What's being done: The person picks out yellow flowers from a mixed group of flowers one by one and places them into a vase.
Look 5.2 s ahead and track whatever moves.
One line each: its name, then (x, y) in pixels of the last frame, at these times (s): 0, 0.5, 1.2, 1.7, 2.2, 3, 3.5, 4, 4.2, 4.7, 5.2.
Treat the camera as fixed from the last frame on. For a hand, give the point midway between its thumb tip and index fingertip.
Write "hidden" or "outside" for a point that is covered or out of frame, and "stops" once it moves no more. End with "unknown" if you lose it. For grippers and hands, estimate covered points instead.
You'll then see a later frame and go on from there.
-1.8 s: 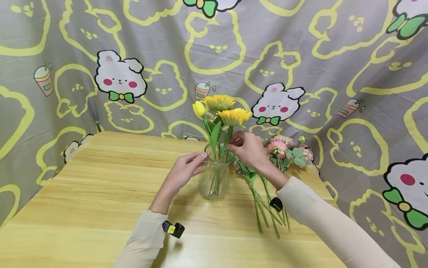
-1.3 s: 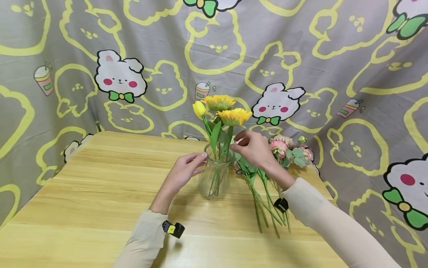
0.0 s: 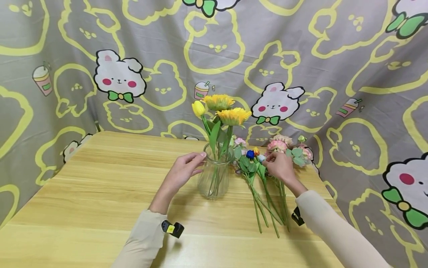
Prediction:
orange-yellow tulip: (261, 168) (261, 168) (261, 168) (261, 168) (261, 168) (261, 162) (261, 150) (260, 141) (261, 135) (274, 121) (288, 113)
right hand: (266, 163) (266, 180) (266, 182) (268, 181) (269, 181) (265, 174) (263, 163) (259, 153) (258, 149) (264, 131) (275, 119)

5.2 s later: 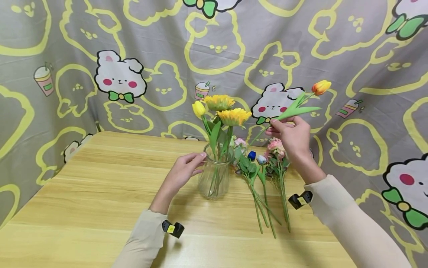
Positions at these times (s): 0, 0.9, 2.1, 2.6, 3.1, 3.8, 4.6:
orange-yellow tulip: (288, 114) (279, 109) (225, 131) (216, 137) (214, 139) stops
right hand: (275, 119) (263, 118) (219, 141) (214, 150) (211, 152) (212, 151) (220, 147)

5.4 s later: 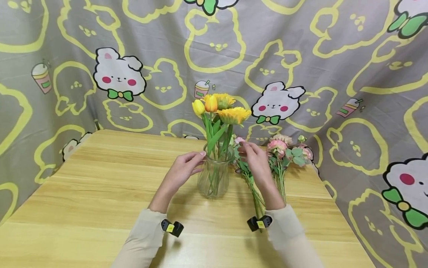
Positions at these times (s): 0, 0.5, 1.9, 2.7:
right hand: (243, 143) (231, 151) (231, 159) (228, 158)

